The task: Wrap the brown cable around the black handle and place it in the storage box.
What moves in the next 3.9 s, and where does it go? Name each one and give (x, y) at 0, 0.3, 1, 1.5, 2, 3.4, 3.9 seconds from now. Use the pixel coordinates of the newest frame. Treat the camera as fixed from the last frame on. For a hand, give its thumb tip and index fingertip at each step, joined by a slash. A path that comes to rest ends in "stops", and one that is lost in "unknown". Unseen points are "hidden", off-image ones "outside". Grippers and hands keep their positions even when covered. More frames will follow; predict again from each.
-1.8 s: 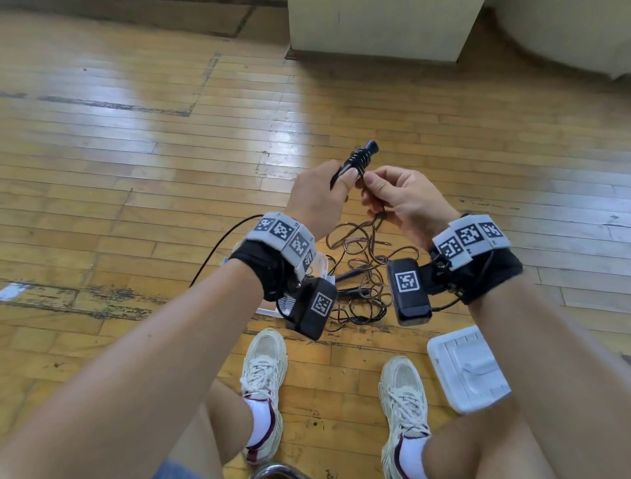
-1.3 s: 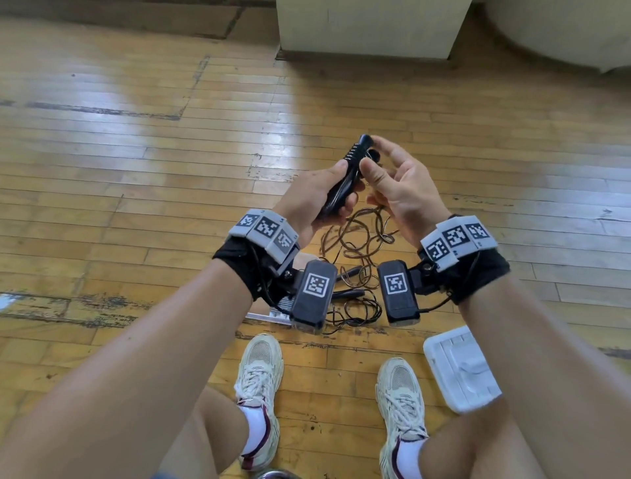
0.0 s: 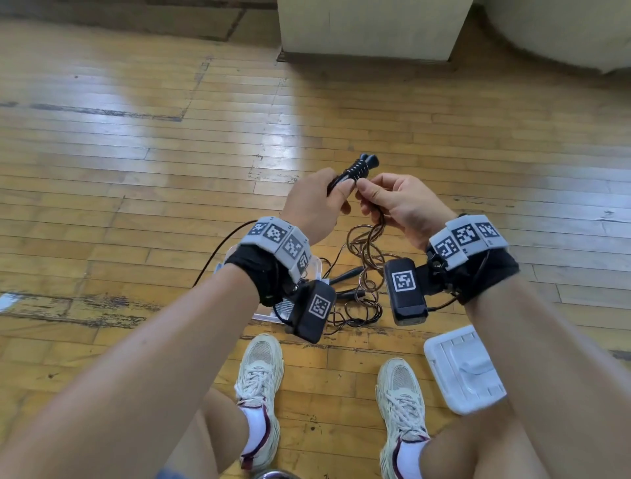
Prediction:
black-handled jump rope with brown cable: (348, 178) (356, 174) (357, 183) (347, 171) (360, 171) (307, 162) (241, 174)
left hand: (348, 179)/(344, 193) (351, 163)/(365, 186) (365, 193)/(347, 180) (344, 173)/(335, 184) (351, 158)/(370, 185) (306, 143)/(311, 167) (240, 161)/(254, 186)
right hand: (358, 183)/(359, 196) (364, 167)/(367, 150) (361, 168)/(376, 172) (364, 176)/(351, 194) (374, 168)/(375, 142) (376, 234)/(388, 247) (427, 246)/(417, 246)

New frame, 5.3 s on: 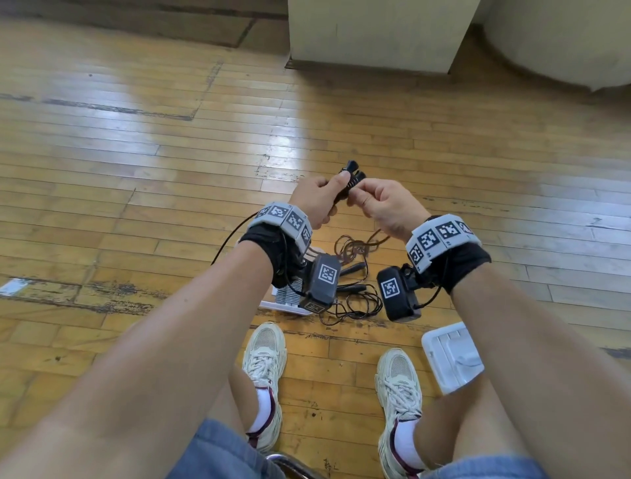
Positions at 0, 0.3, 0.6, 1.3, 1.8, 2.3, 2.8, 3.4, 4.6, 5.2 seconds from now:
black-handled jump rope with brown cable: (346, 184) (344, 193) (347, 179) (356, 178) (372, 174) (362, 168) (366, 155) (379, 162) (378, 160) (353, 158)
left hand: (346, 171)/(343, 196) (342, 209)/(330, 188) (345, 188)/(336, 181) (348, 171)/(350, 186) (364, 181)/(363, 187) (364, 173)/(349, 173) (357, 158)/(361, 177) (379, 188)/(366, 169) (355, 166)/(359, 171) (351, 172)/(340, 158)
right hand: (349, 193)/(348, 206) (363, 191)/(360, 208) (359, 191)/(353, 208) (357, 174)/(356, 195) (369, 169)/(376, 166) (376, 163)/(367, 182) (368, 162)/(372, 175) (376, 154)/(385, 161) (372, 158)/(379, 160) (360, 186)/(355, 191)

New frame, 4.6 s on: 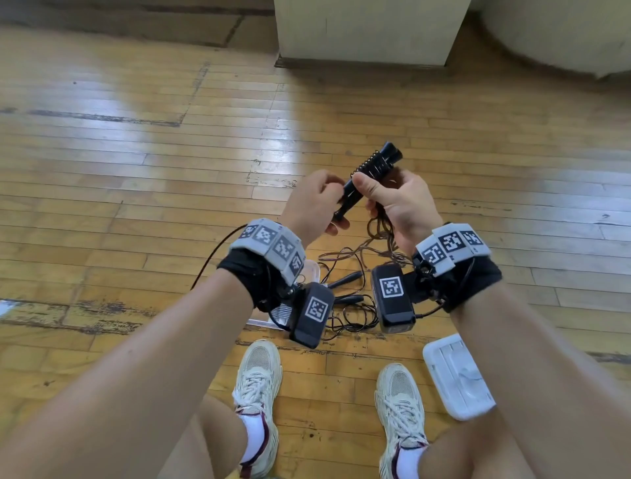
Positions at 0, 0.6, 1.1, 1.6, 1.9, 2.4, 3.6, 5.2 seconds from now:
black-handled jump rope with brown cable: (365, 178) (337, 175) (297, 175) (273, 185) (284, 184) (320, 181) (297, 172) (277, 176)
left hand: (340, 185)/(345, 189) (335, 191)/(323, 175) (303, 182)/(292, 185) (283, 189)/(279, 198) (293, 191)/(293, 200) (323, 192)/(324, 195) (304, 184)/(310, 186) (280, 188)/(281, 197)
right hand: (357, 176)/(366, 177) (346, 206)/(341, 210) (351, 226)/(363, 222) (379, 217)/(376, 229) (404, 222)/(402, 221) (333, 250)/(325, 238) (401, 232)/(389, 226) (424, 243)/(413, 242)

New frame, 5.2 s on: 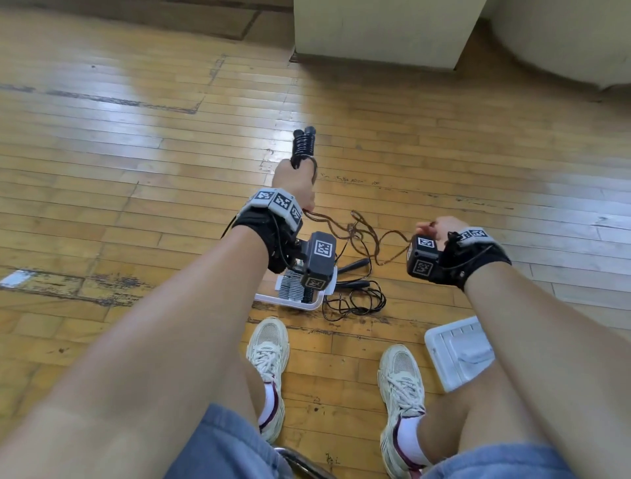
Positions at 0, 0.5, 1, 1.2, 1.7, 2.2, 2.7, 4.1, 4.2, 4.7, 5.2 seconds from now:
black-handled jump rope with brown cable: (303, 154) (343, 156) (358, 162) (359, 160) (348, 153) (353, 148) (373, 143) (377, 149) (378, 147) (391, 146) (393, 145)
left hand: (307, 163)/(307, 172) (349, 164)/(343, 170) (351, 177)/(345, 166) (355, 173)/(343, 163) (344, 161)/(333, 159) (347, 153)/(337, 155) (359, 141)/(365, 167) (369, 156)/(358, 160) (370, 155)/(361, 164) (370, 143)/(388, 169) (379, 148)/(373, 162)
right hand: (436, 225)/(425, 223) (373, 183)/(367, 191) (353, 177)/(348, 192) (362, 172)/(353, 191) (360, 171)/(350, 183) (363, 159)/(355, 176) (372, 151)/(369, 167) (380, 163)/(372, 176) (381, 160)/(374, 175) (385, 144)/(378, 152) (382, 155)/(384, 150)

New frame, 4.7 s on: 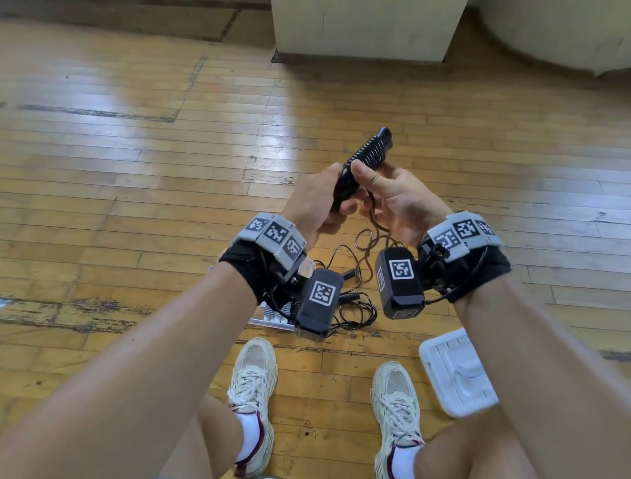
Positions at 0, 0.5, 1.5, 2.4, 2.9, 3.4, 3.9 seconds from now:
black-handled jump rope with brown cable: (361, 166) (364, 164) (318, 171) (316, 154) (331, 164) (341, 161) (364, 155)
left hand: (338, 163)/(359, 192) (348, 168)/(344, 182) (317, 166)/(303, 187) (308, 149)/(314, 176) (321, 157)/(326, 188) (326, 150)/(335, 176) (343, 162)/(348, 188)
right hand: (352, 167)/(349, 171) (352, 177)/(355, 168) (357, 196)/(362, 196) (362, 235)/(365, 240) (329, 180)/(328, 201) (341, 182)/(346, 179) (349, 166)/(362, 148)

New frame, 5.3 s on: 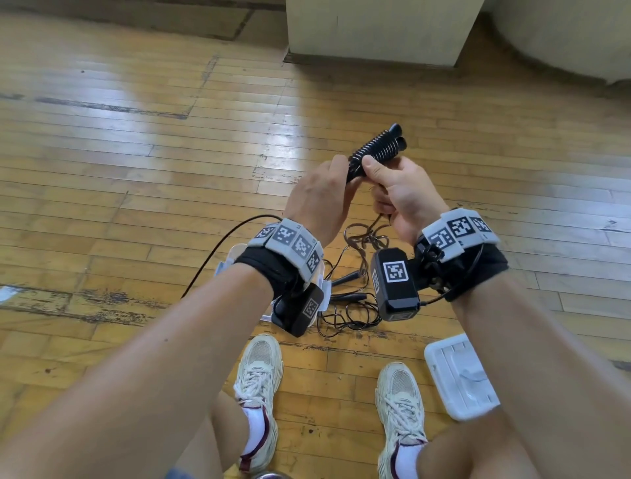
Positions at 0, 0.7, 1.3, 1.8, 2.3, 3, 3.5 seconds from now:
black-handled jump rope with brown cable: (373, 156) (373, 138) (362, 157) (335, 179) (339, 188) (353, 202) (360, 196)
left hand: (359, 173)/(342, 176) (345, 147)/(366, 163) (355, 167)/(348, 153) (361, 159)/(345, 183) (348, 176)/(347, 188) (346, 216)/(366, 169) (365, 214)/(379, 177)
right hand: (366, 162)/(369, 166) (371, 158)/(372, 143) (358, 174)/(369, 155) (347, 199)/(348, 174) (339, 213)/(358, 187) (360, 205)/(361, 220) (373, 171)/(350, 200)

